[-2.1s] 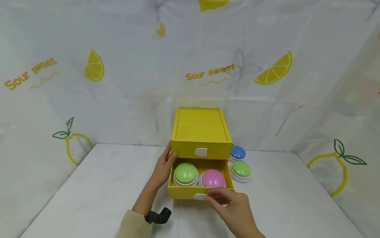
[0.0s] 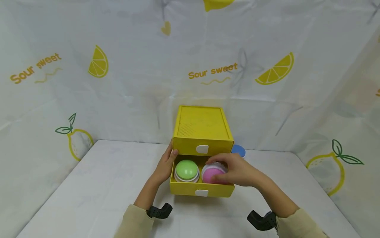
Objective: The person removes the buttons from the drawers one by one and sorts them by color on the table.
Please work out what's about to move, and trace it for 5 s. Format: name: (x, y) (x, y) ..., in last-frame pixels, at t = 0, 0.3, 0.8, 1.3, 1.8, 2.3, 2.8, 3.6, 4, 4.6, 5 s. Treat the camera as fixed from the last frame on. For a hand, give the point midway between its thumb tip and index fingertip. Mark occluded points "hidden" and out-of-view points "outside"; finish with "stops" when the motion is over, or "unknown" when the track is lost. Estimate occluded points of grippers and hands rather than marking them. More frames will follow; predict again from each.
pink round button: (214, 174) (215, 174) (221, 169) (246, 170) (255, 183) (249, 190) (247, 190) (247, 188) stops
right hand: (214, 173) (214, 173) (224, 162) (254, 160) (262, 173) (256, 181) (256, 182) (250, 186) (253, 177) (225, 166) (206, 165)

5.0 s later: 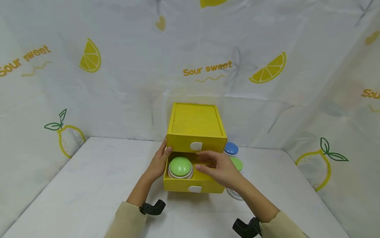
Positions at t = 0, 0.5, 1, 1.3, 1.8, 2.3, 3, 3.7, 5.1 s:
green round button: (180, 168) (180, 168) (179, 171) (179, 171) (178, 170) (178, 169) (211, 157) (252, 147) (256, 167)
right hand: (200, 162) (190, 163) (187, 167) (186, 170) (182, 167) (178, 166) (215, 152) (261, 142) (265, 162)

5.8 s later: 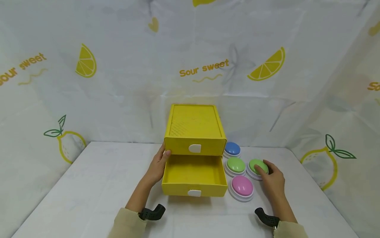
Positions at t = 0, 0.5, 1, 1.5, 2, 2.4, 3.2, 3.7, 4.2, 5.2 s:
yellow drawer with white handle: (195, 180) (195, 180) (195, 180) (195, 180) (195, 180) (195, 180) (193, 175) (194, 168) (194, 163) (194, 161)
right hand: (266, 164) (263, 165) (265, 159) (252, 153) (229, 180) (211, 194) (200, 186) (200, 171) (200, 165) (199, 181)

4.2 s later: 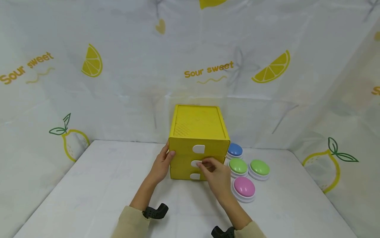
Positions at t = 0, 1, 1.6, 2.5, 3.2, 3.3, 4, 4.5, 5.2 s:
blue round button: hidden (206, 182) (206, 182) (206, 182) (205, 190) (205, 190) (207, 189) (216, 182) (245, 154)
yellow drawer with white handle: (194, 175) (195, 178) (195, 187) (195, 192) stops
right hand: (203, 165) (202, 181) (203, 197) (209, 191) (206, 185) (206, 185) (207, 189) (219, 178) (252, 146)

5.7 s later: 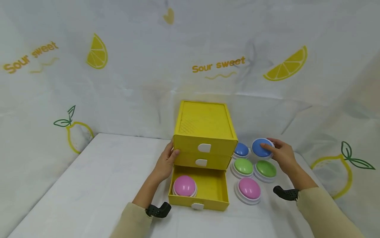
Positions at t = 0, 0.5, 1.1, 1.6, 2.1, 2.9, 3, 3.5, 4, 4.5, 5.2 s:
pink round button: (185, 186) (185, 186) (185, 186) (185, 186) (185, 186) (185, 186) (185, 186) (184, 187) (183, 187) (184, 186) (215, 185)
right hand: (269, 141) (271, 143) (272, 148) (271, 150) (252, 148) (196, 173) (194, 175) (189, 180) (186, 181) (185, 182) (218, 176)

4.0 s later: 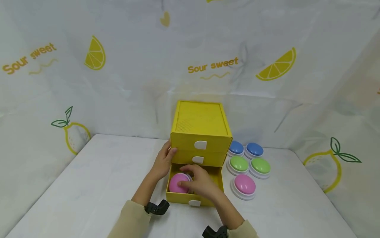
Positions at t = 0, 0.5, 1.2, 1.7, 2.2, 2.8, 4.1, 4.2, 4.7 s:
pink round button: (180, 183) (181, 182) (211, 180) (249, 179) (273, 182) (269, 187) stops
right hand: (183, 178) (182, 179) (214, 172) (256, 170) (281, 175) (278, 180) (231, 202) (224, 206) (204, 207)

